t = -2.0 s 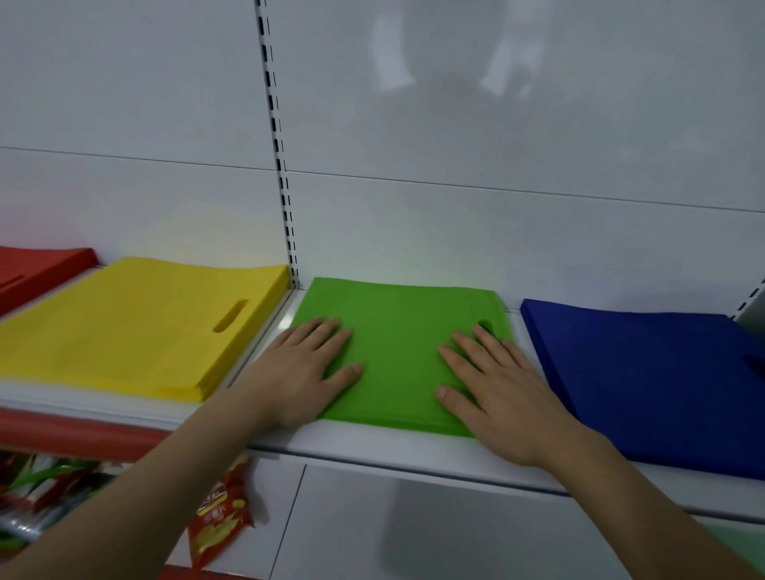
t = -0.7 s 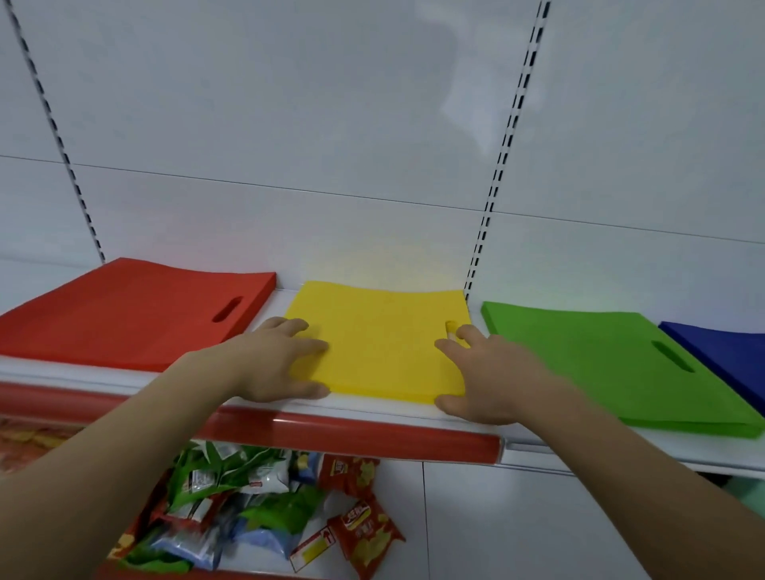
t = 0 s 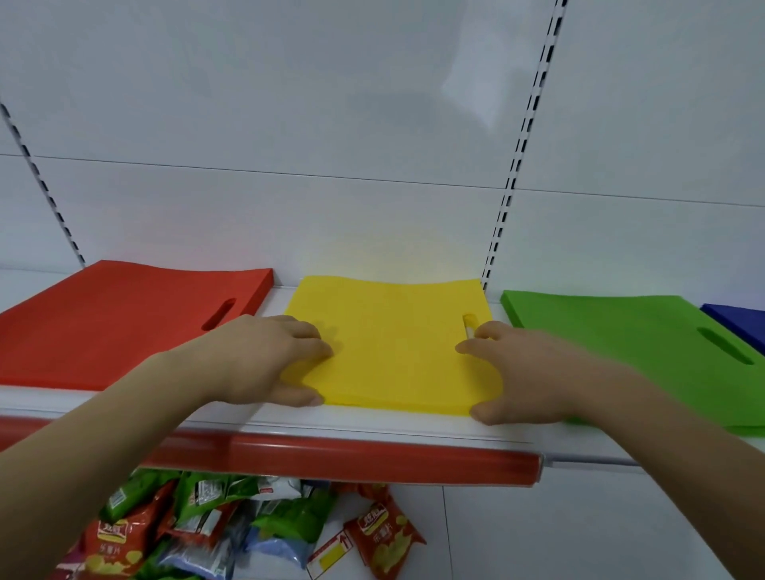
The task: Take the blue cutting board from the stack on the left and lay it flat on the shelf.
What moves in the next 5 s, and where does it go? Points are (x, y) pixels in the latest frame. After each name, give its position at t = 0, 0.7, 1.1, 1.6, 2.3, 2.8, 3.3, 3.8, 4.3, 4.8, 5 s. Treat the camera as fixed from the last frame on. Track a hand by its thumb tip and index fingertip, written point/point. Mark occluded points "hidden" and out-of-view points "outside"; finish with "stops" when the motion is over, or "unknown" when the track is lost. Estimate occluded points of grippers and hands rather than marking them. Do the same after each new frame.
stack of yellow flat bags with cut-out handles: (392, 341) (386, 341) (397, 342) (391, 343) (397, 350) (401, 358) (392, 352) (395, 348) (391, 346) stops
left hand: (322, 398)/(335, 347) (326, 399)/(332, 346) (370, 357)/(363, 323) (355, 318)/(322, 286) (353, 302)/(317, 279) (356, 303)/(327, 279) (356, 303)/(327, 280) (358, 298)/(324, 269) (354, 357)/(351, 318) (339, 320)/(333, 302) (304, 309)/(303, 294)
right hand: (471, 410)/(452, 340) (379, 374)/(385, 330) (383, 372)/(394, 326) (383, 370)/(394, 323) (381, 371)/(391, 324) (399, 315)/(408, 289) (384, 343)/(393, 301) (432, 368)/(428, 326) (435, 368)/(429, 326) (437, 349)/(432, 306) (380, 348)/(385, 297)

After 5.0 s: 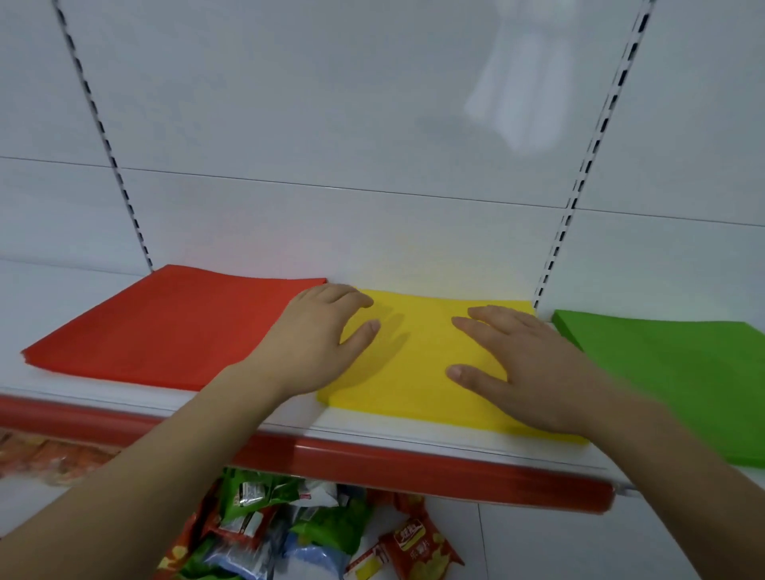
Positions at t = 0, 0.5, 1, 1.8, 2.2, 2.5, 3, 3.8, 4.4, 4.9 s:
stack of red flat bags with cut-out handles: (185, 325) (185, 325) (192, 325) (191, 326) (193, 325) (210, 327) (211, 328) (220, 333) (231, 341) (239, 341)
left hand: (377, 321)/(369, 306) (143, 351)/(178, 303) (89, 373)/(145, 317) (90, 371)/(138, 329) (122, 338)/(161, 314) (170, 334)/(186, 307) (149, 287)/(153, 261) (182, 278)/(184, 260) (193, 304)/(204, 277) (193, 305)/(204, 277)
right hand: (458, 364)/(451, 312) (218, 365)/(251, 306) (213, 388)/(244, 318) (160, 339)/(201, 292) (142, 352)/(185, 320) (152, 352)/(195, 315) (156, 352)/(194, 314) (156, 352)/(190, 313) (182, 314)/(217, 286) (257, 303)/(299, 283)

